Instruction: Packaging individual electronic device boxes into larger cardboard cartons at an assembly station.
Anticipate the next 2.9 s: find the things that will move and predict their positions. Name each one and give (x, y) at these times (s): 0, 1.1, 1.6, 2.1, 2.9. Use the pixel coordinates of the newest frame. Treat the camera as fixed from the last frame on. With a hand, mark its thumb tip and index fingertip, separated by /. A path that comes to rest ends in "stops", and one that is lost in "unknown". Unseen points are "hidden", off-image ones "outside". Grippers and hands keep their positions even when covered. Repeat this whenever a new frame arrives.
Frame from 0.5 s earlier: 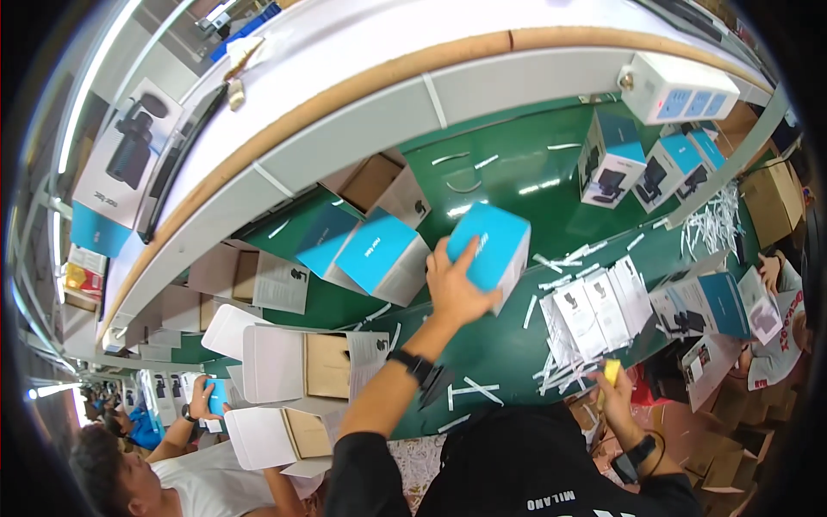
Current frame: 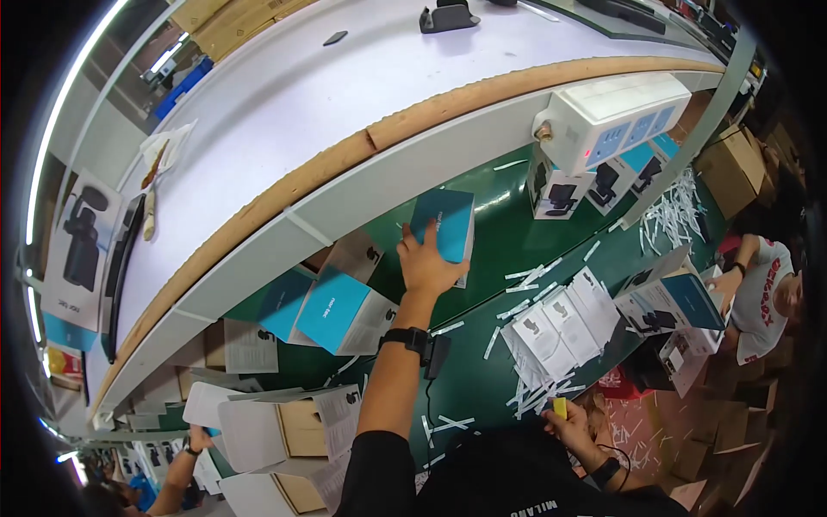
teal and white device box: (443, 233) (534, 238) stops
teal and white device box: (346, 314) (405, 291) (454, 279) (495, 268) (495, 268)
teal and white device box: (288, 306) (288, 306) hidden hidden (414, 287)
small yellow tool: (560, 408) (535, 408) (551, 352) (533, 269) (451, 309)
left hand: (462, 261)/(430, 221) (377, 301)/(377, 302) (463, 281)/(440, 269) (278, 327)/(288, 319) (404, 323)/(378, 320)
right hand: (548, 413)/(548, 399) (528, 416)/(525, 410) (544, 352)/(543, 353) (523, 254)/(524, 251) (427, 316)/(435, 283)

